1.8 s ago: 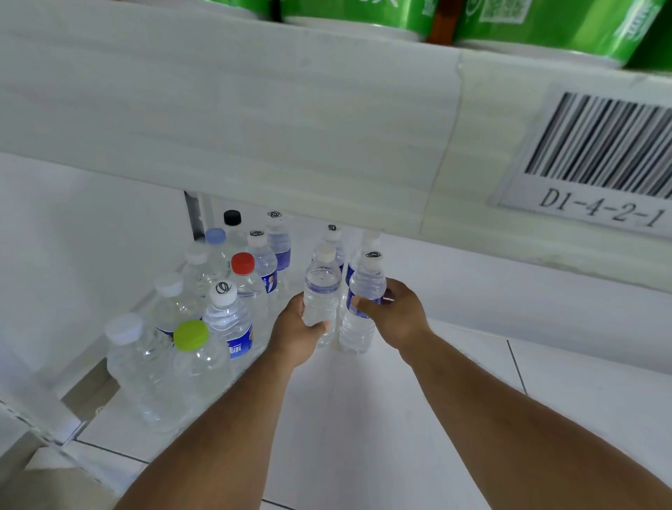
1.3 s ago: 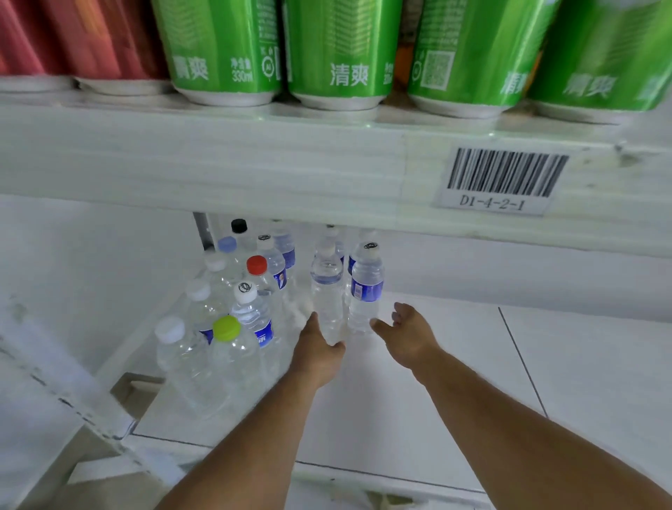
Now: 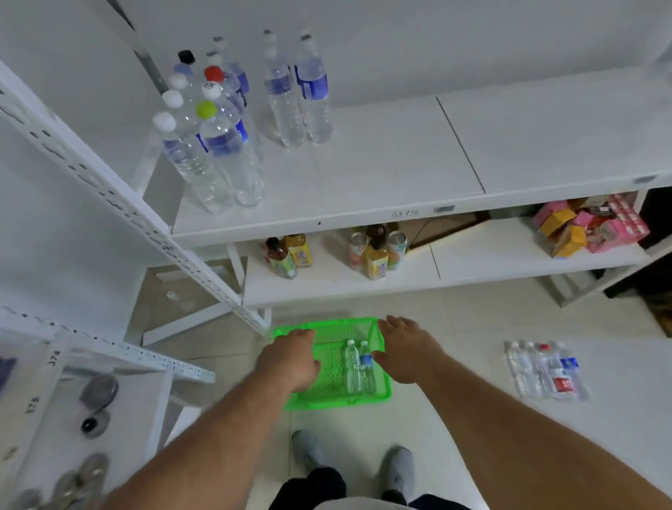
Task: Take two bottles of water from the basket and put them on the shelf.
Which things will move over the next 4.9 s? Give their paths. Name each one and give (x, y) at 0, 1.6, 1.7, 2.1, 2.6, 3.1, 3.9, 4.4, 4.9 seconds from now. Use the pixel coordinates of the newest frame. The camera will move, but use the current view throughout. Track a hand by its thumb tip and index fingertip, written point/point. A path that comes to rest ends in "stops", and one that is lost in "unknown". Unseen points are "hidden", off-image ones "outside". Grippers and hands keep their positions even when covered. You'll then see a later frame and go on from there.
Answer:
clear unlabeled water bottle: (353, 367) (353, 367) (353, 367) (337, 368) (334, 364) (308, 340) (262, 283) (318, 225) (295, 163)
blue-label water bottle: (366, 368) (366, 368) (366, 368) (354, 373) (352, 365) (337, 329) (323, 251) (382, 183) (347, 130)
left hand: (318, 360)/(312, 327) (346, 376)/(337, 370) (348, 375)/(338, 369) (345, 374)/(339, 374) (339, 375)/(335, 372) (313, 358)/(306, 356) (273, 321)/(262, 305) (337, 261)/(325, 242) (313, 189)/(301, 172)

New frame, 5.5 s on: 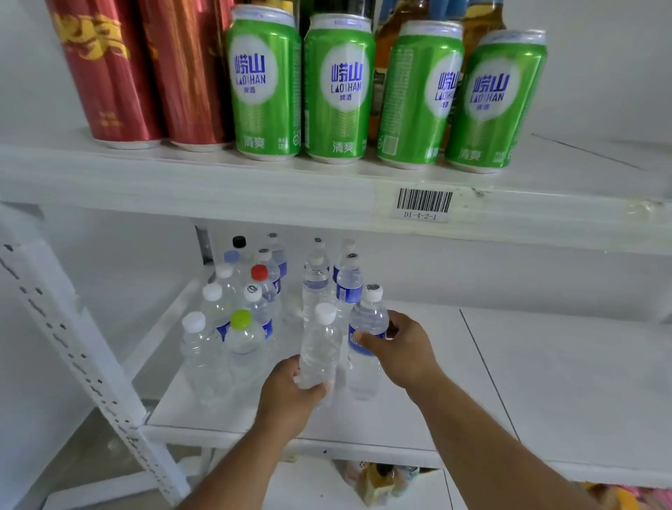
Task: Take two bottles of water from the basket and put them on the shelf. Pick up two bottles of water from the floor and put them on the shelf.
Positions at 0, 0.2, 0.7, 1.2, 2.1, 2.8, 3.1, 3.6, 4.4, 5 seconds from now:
clear unlabeled water bottle: (319, 354) (318, 339) (317, 316) stops
blue-label water bottle: (366, 342) (364, 330) (352, 314) (349, 310) (349, 316) stops
left hand: (329, 384)/(316, 364) (327, 365)/(314, 349) (326, 337)/(314, 324) (324, 332)/(315, 314) (322, 398)/(313, 355) outside outside outside outside outside
right hand: (358, 336)/(363, 327) (357, 324)/(360, 318) (347, 312)/(351, 305) (343, 308)/(348, 297) (344, 384)/(365, 361) outside outside outside outside outside

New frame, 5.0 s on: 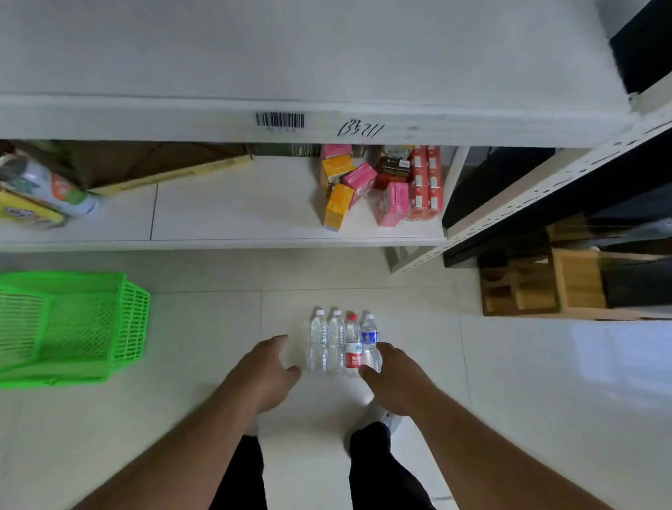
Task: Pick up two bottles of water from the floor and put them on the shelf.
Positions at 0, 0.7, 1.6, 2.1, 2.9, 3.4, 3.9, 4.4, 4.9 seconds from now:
clear ribbed water bottle: (318, 341) (318, 341) (302, 340) (267, 325) hidden hidden hidden hidden hidden
clear white-capped water bottle: (336, 341) (336, 341) (318, 340) (300, 315) hidden hidden hidden hidden hidden
left hand: (300, 365)/(283, 331) (317, 358)/(303, 347) (309, 354)/(297, 356) (277, 347)/(270, 340) unknown
right hand: (363, 365)/(373, 353) (335, 338)/(338, 331) (313, 330)/(322, 336) (294, 305)/(307, 301) unknown

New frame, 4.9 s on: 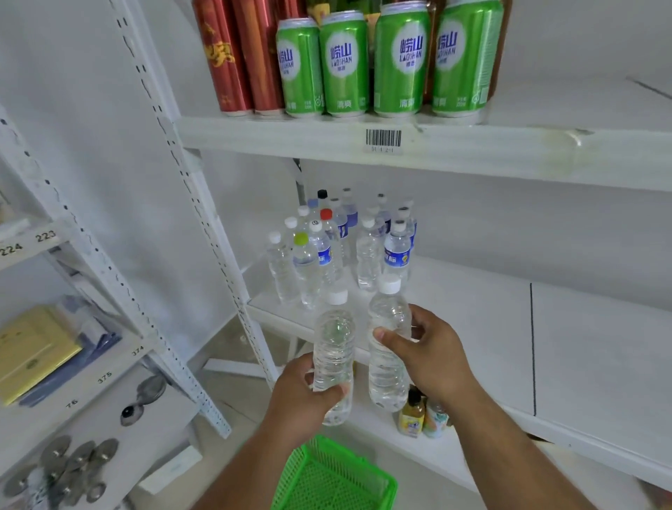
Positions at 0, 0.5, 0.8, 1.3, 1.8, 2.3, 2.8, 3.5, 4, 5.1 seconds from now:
clear ribbed water bottle: (334, 355) (328, 310) (330, 296) (353, 280) (364, 274) (365, 273) stops
clear white-capped water bottle: (388, 345) (370, 310) (372, 299) (384, 287) (391, 277) (392, 276) stops
left hand: (345, 387)/(339, 355) (326, 343)/(327, 323) (326, 324)/(325, 306) (353, 298)/(352, 283) (364, 290)/(362, 276) (364, 289)/(360, 273) (357, 297)/(349, 277) (367, 383)/(389, 359) outside outside
right hand: (379, 331)/(383, 313) (352, 295)/(358, 286) (351, 287)/(359, 276) (367, 274)/(379, 260) (380, 267)/(388, 250) (387, 272)/(392, 248) (386, 278)/(404, 259) (379, 392)/(424, 379) outside outside

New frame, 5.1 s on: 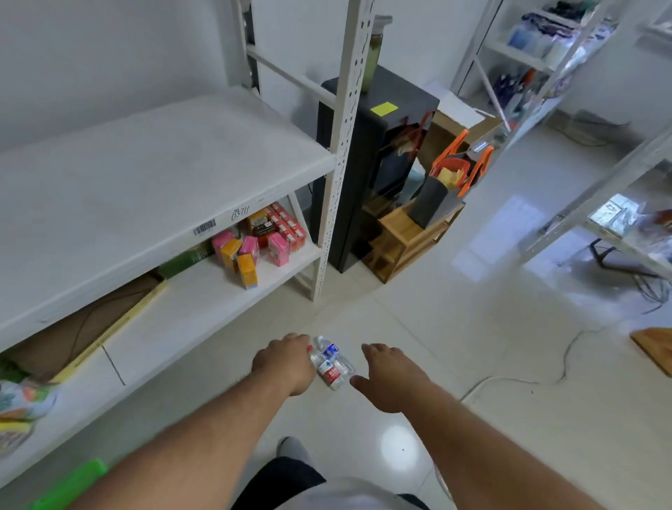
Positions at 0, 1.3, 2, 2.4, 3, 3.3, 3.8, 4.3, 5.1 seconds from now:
red-label water bottle with red cap: (326, 367) (326, 367) (323, 366) (320, 366) (261, 319) (260, 309) (252, 352) outside outside
blue-label water bottle: (335, 356) (335, 356) (333, 355) (333, 353) (283, 284) (290, 240) (298, 234) (146, 387) hidden
left hand: (311, 363)/(307, 337) (340, 355)/(322, 361) (336, 369)/(326, 374) (332, 371)/(325, 371) (292, 327)/(269, 326) (308, 317)/(275, 312) (324, 341)/(275, 348) (223, 472)/outside outside
right hand: (351, 374)/(365, 351) (350, 334)/(350, 327) (323, 351)/(332, 351) (325, 348)/(331, 349) (277, 283)/(272, 279) (275, 239)/(262, 231) (261, 237)/(241, 221) (68, 411)/(16, 391) unknown

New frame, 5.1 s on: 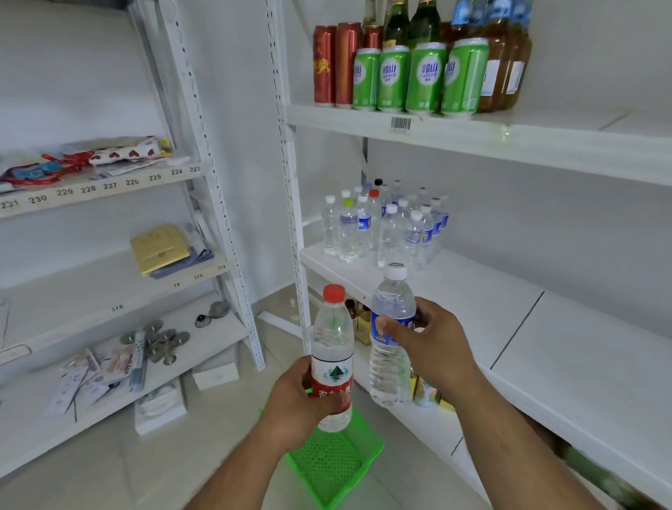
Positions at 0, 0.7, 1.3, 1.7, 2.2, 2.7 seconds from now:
red-label water bottle with red cap: (333, 358) (347, 269) (356, 252) (371, 247) (379, 254) (378, 251)
blue-label water bottle: (392, 335) (384, 260) (381, 243) (386, 241) (391, 244) (393, 245)
left hand: (345, 402)/(334, 367) (351, 293)/(346, 273) (346, 267)/(350, 250) (364, 257)/(365, 243) (375, 262)/(376, 250) (374, 261)/(377, 248)
right hand: (384, 321)/(388, 305) (376, 243)/(385, 236) (371, 233)/(385, 230) (379, 236)/(388, 227) (385, 243)/(397, 230) (386, 243)/(397, 229)

